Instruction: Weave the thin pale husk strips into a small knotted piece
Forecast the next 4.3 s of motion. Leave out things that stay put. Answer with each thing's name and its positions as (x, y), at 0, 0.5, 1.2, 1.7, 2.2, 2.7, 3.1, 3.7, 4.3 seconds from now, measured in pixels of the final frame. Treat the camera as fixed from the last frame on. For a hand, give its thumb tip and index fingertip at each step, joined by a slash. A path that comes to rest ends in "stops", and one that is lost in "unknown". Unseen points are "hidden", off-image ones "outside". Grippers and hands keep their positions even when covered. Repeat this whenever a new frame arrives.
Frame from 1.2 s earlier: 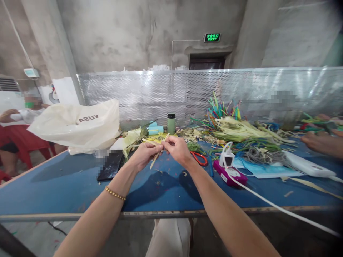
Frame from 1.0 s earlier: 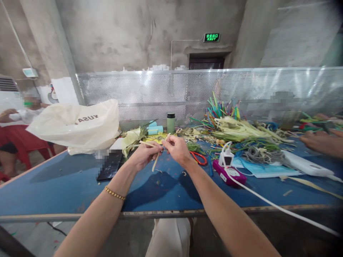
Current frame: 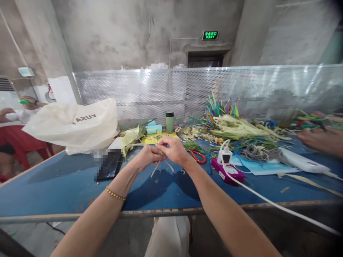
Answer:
pale woven husk strips: (159, 152) (154, 145) (156, 142) (153, 143) (159, 142) (157, 142) (160, 141) (160, 143) (160, 149)
left hand: (167, 159)/(164, 161) (156, 140)/(156, 141) (157, 141)/(155, 144) (154, 139)/(153, 141) (160, 145)/(159, 149) (159, 143)/(157, 149) (160, 145)/(160, 149) (163, 146)/(163, 148) (164, 154)/(159, 160)
right hand: (158, 146)/(159, 149) (154, 148)/(158, 155) (158, 146)/(160, 150) (156, 146)/(158, 152) (162, 143)/(159, 143) (161, 143)/(160, 144) (161, 139)/(163, 141) (160, 141)/(164, 144) (160, 142)/(162, 145)

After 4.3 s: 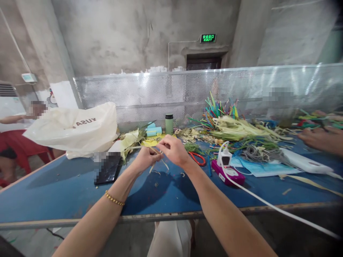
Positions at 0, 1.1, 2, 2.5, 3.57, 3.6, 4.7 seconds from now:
pale woven husk strips: (159, 152) (160, 155) (156, 145) stops
left hand: (163, 157)/(158, 162) (163, 160)/(163, 161) (157, 145)/(157, 150) (157, 146)/(156, 149) (158, 145)/(158, 146) (159, 146)/(159, 146) (159, 146)/(157, 149)

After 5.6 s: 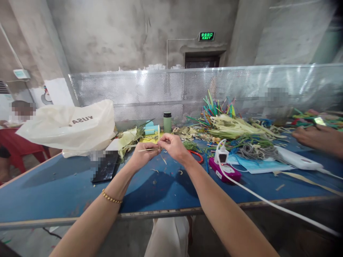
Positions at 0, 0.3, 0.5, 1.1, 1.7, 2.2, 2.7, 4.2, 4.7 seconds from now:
left hand: (162, 152)/(162, 152) (162, 152)/(162, 152) (162, 151)/(162, 152) (160, 148)/(161, 150) (154, 144)/(155, 144) (156, 145)/(155, 147) (156, 144)/(156, 148) (155, 145)/(156, 142) (155, 143)/(154, 145)

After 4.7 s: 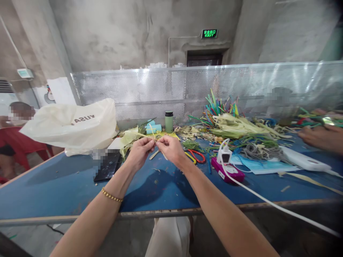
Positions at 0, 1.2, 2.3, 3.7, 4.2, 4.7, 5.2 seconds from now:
pale woven husk strips: (155, 142) (155, 142) (160, 144) (155, 143) (157, 143) (161, 148) (161, 144)
left hand: (157, 142)/(156, 144) (157, 142)/(156, 144) (161, 146)/(160, 148) (158, 143)/(155, 147) (158, 144)/(156, 145) (163, 152)/(162, 154) (162, 147)/(161, 149)
right hand: (157, 144)/(158, 147) (158, 139)/(161, 145) (161, 136)/(164, 141) (158, 145)/(162, 150) (162, 141)/(162, 145) (159, 144)/(159, 146) (160, 139)/(161, 142)

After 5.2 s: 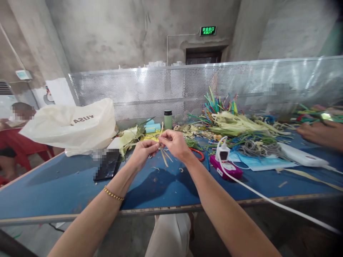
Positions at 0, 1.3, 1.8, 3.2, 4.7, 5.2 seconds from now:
pale woven husk strips: (160, 143) (153, 141) (152, 140) (155, 140) (160, 148) (159, 149)
left hand: (161, 146)/(160, 148) (154, 141)/(151, 145) (153, 139)/(153, 141) (156, 142)/(154, 146) (165, 155)/(163, 157) (163, 155)/(161, 157)
right hand: (158, 137)/(160, 141) (155, 146)/(158, 152) (157, 140)/(155, 140) (157, 137)/(160, 144) (159, 143)/(160, 145) (159, 145)/(160, 147)

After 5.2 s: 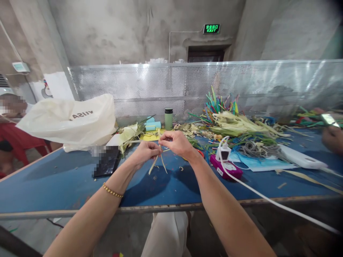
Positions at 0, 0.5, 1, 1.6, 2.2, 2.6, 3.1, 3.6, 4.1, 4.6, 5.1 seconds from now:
pale woven husk strips: (160, 147) (159, 146) (156, 144) (154, 142) (152, 140) (150, 140) (150, 143) (155, 138) stops
left hand: (163, 153)/(161, 155) (163, 150)/(160, 153) (157, 145)/(156, 146) (156, 142)/(156, 142) (154, 138)/(153, 141) (153, 137)/(151, 139) (153, 138)/(151, 139) (156, 137)/(155, 138) (158, 138)/(157, 140) (159, 139)/(158, 141) (156, 138)/(155, 139)
right hand: (160, 143)/(161, 144) (159, 141)/(158, 142) (158, 142)/(158, 143) (157, 142)/(154, 144) (157, 142)/(154, 141) (154, 144)/(150, 144) (151, 144)/(151, 145) (157, 137)/(158, 142) (158, 137)/(161, 141) (159, 137)/(161, 141) (158, 137)/(160, 146)

